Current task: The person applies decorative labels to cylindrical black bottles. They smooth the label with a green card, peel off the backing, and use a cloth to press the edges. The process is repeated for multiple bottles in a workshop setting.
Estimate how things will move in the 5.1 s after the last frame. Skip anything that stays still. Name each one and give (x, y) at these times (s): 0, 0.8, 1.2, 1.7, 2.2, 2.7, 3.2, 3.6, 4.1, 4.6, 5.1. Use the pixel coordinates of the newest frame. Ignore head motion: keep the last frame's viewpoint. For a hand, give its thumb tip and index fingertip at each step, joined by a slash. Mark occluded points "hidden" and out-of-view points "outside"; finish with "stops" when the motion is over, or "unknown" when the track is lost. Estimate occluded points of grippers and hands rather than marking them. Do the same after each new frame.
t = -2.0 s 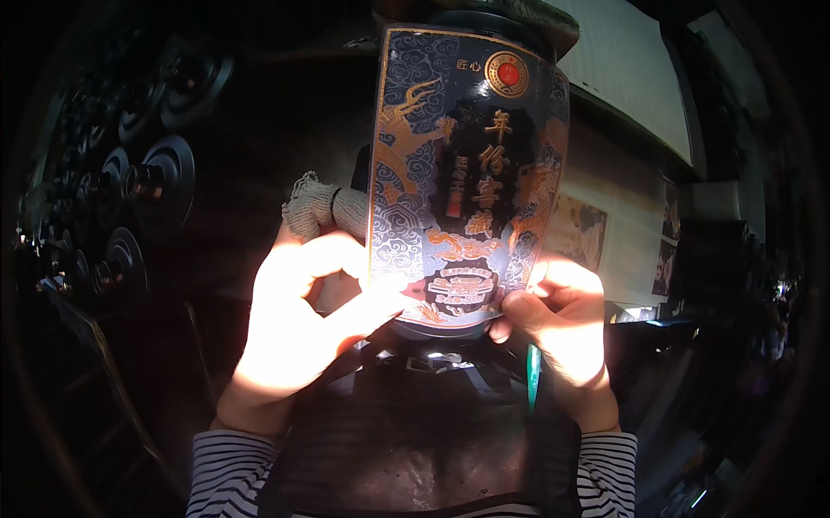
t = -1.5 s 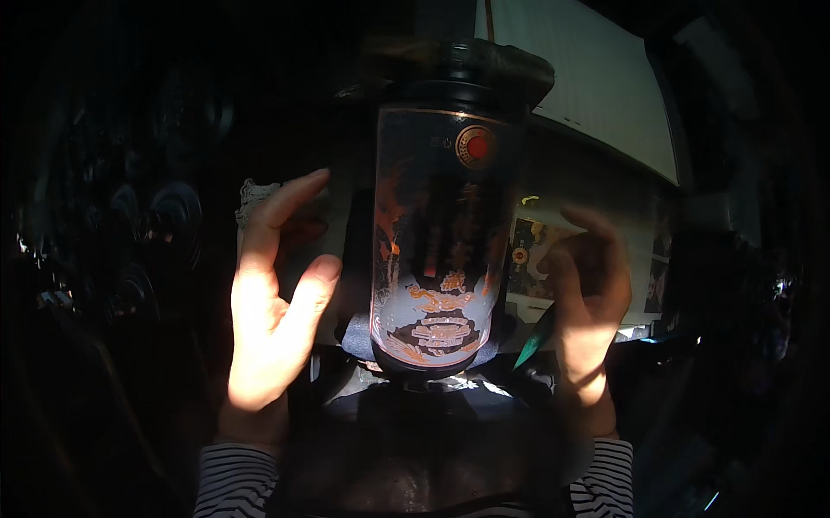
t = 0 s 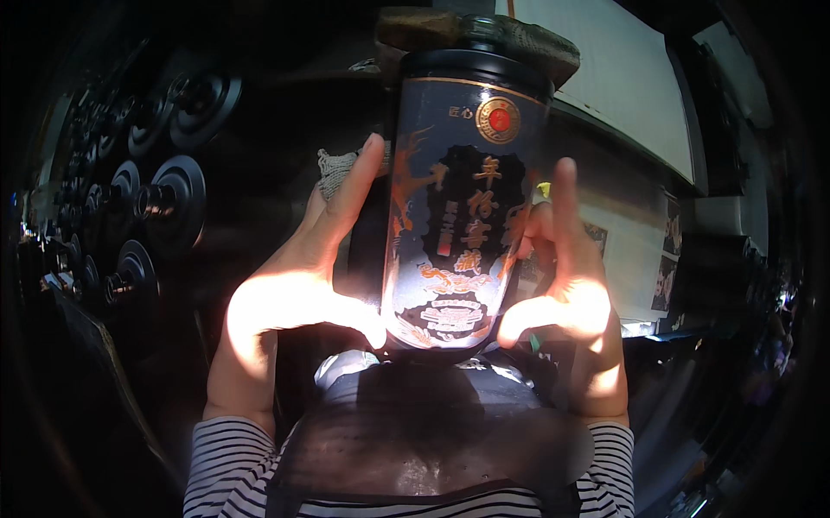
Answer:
black cylindrical bottle: (460, 201) (443, 218) (462, 218) (472, 205) (477, 214) (441, 213) (456, 206) (460, 204) (481, 208) (503, 186) (503, 186)
dragon-patterned label: (464, 218) (456, 254) (482, 231) (474, 220) (483, 228) (442, 221) (454, 218) (459, 217) (478, 230) (500, 200) (500, 200)
green smoothing card: (534, 342) (335, 408) (399, 373) (457, 382) (508, 387) (544, 111) (531, 349) (552, 357) (712, 273) (679, 150) (703, 195)
thin gold decal strip: (518, 4) (518, 4) (518, 4) (518, 4) (518, 4) (518, 4) (518, 4) (518, 4) (518, 4) (520, 15) (554, 53)
left hand: (389, 328)/(370, 148) (366, 366)/(325, 255) (419, 347)/(368, 238) (440, 313)/(373, 224) (454, 335)/(403, 225) (434, 325)/(390, 237) (444, 318)/(409, 229) (457, 322)/(423, 221) (496, 344)/(442, 206) (428, 120)/(369, 78) (718, 275)/(699, 211)
right hand: (494, 335)/(565, 150) (390, 372)/(357, 371) (485, 292)/(452, 262) (529, 237)/(538, 181) (523, 411)/(504, 409) (517, 277)/(506, 232) (555, 347)/(524, 324) (552, 356)/(549, 374) (731, 281)/(719, 252) (641, 90)/(629, 53) (684, 154)/(702, 151)

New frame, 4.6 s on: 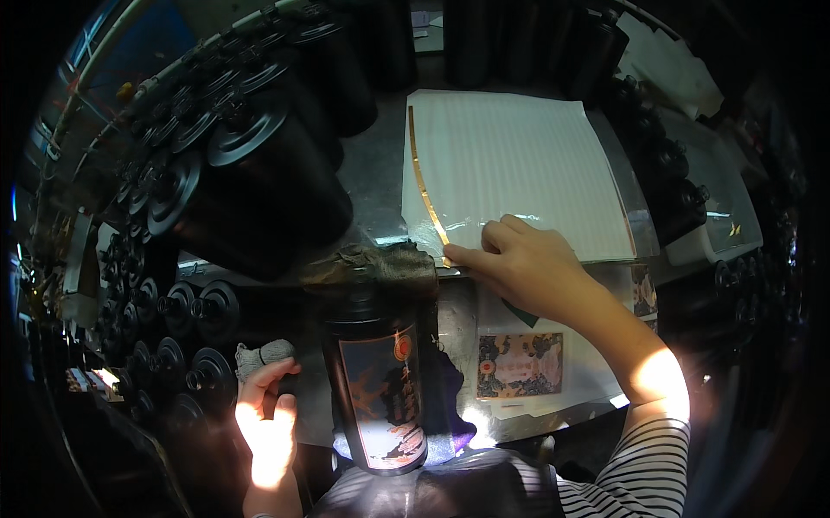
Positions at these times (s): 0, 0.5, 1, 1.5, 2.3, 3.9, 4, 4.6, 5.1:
green smoothing card: (521, 312) (515, 364) (547, 427) (568, 474) hidden (366, 384) (365, 383) (363, 383) (353, 388)
thin gold decal strip: (421, 185) (445, 226) (470, 363) (476, 423) (522, 373) (414, 323) stops
left hand: (295, 396)/(283, 361) (398, 459)/(412, 424) outside (392, 491)/(385, 490) (516, 511)/(492, 505) (278, 337)/(275, 339) (278, 336)/(275, 339) (270, 332)/(265, 316) (274, 341)/(276, 319)
right hand: (479, 273)/(458, 249) (496, 337)/(503, 335) (519, 517)/(507, 497) (536, 435)/(526, 403) (586, 466)/(590, 465) (342, 342)/(351, 334) (341, 341)/(350, 333) (341, 339)/(352, 334) (335, 345)/(349, 337)

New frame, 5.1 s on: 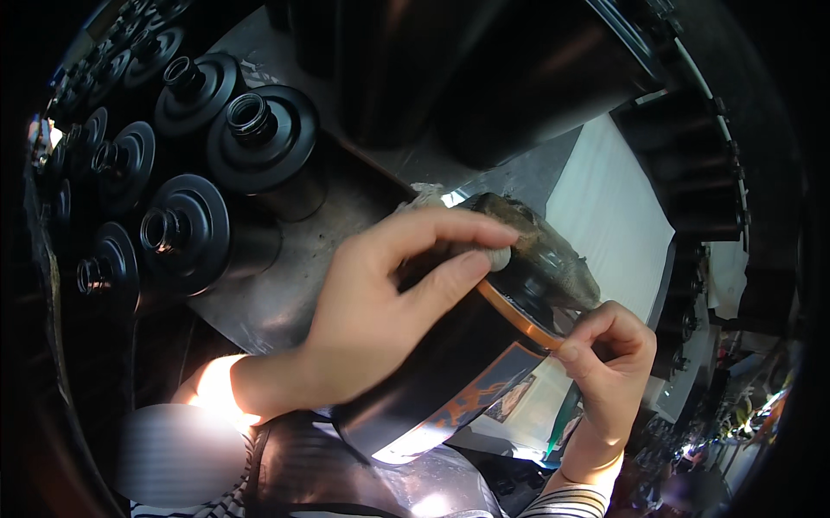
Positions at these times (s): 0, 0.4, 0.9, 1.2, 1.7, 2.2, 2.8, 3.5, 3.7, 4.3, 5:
black cylindrical bottle: (447, 369) (478, 371) (453, 369) (471, 327) (472, 365) (487, 368) (475, 376) (465, 368) (475, 364) (475, 380) (465, 382)
dragon-patterned label: (473, 399) (485, 390) (476, 400) (474, 395) (471, 386) (475, 391) (480, 397) (448, 386) (453, 386) (470, 387) (458, 394)
green smoothing card: (564, 417) (572, 412) (580, 413) (593, 416) (605, 432) (609, 430) (603, 434) (621, 435) (618, 427) (618, 436) (614, 436)
thin gold decal strip: (516, 320) (540, 327) (528, 319) (522, 318) (567, 336) (559, 333) (572, 350) (577, 345) (600, 354) (584, 350) (572, 351)
left hand: (501, 304)/(514, 262) (473, 360)/(498, 279) (422, 330)/(465, 259) (530, 404)/(565, 363) (526, 363)/(495, 262) (600, 432)/(602, 350) (544, 402)/(562, 320) (514, 380)/(493, 282) (571, 453)/(582, 361) (510, 421)/(565, 342) (512, 391)/(561, 303)
right hand: (551, 346)/(570, 344) (558, 342)/(577, 340) (562, 345)/(578, 342) (590, 336)/(585, 345) (602, 362)/(599, 358) (618, 357)/(604, 363) (617, 359)/(600, 362) (616, 373)/(618, 367) (616, 365)/(618, 360) (621, 373)/(625, 372) (639, 359)/(608, 368)

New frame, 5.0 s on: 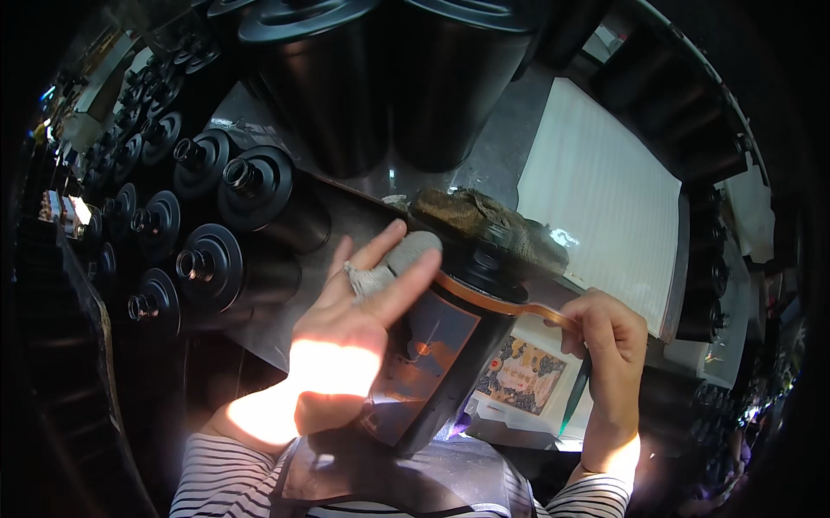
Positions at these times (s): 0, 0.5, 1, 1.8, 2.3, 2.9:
black cylindrical bottle: (434, 352) (436, 298) (456, 348) (459, 360) (453, 346) (458, 337)
green smoothing card: (575, 395) (558, 394) (563, 395) (550, 399) (541, 393) (551, 396)
thin gold decal strip: (486, 300) (437, 267) (502, 299) (506, 307) (482, 290) (487, 291)
left hand: (428, 338)/(435, 252) (498, 384)/(545, 313) (456, 364)/(466, 268) (447, 369)/(475, 291) (480, 376)/(437, 238) (486, 364)/(534, 309)
right hand: (584, 307)/(557, 322) (571, 306)/(542, 316) (553, 321)/(556, 321) (542, 321)/(548, 322) (534, 314)/(538, 312) (550, 304)/(542, 303)

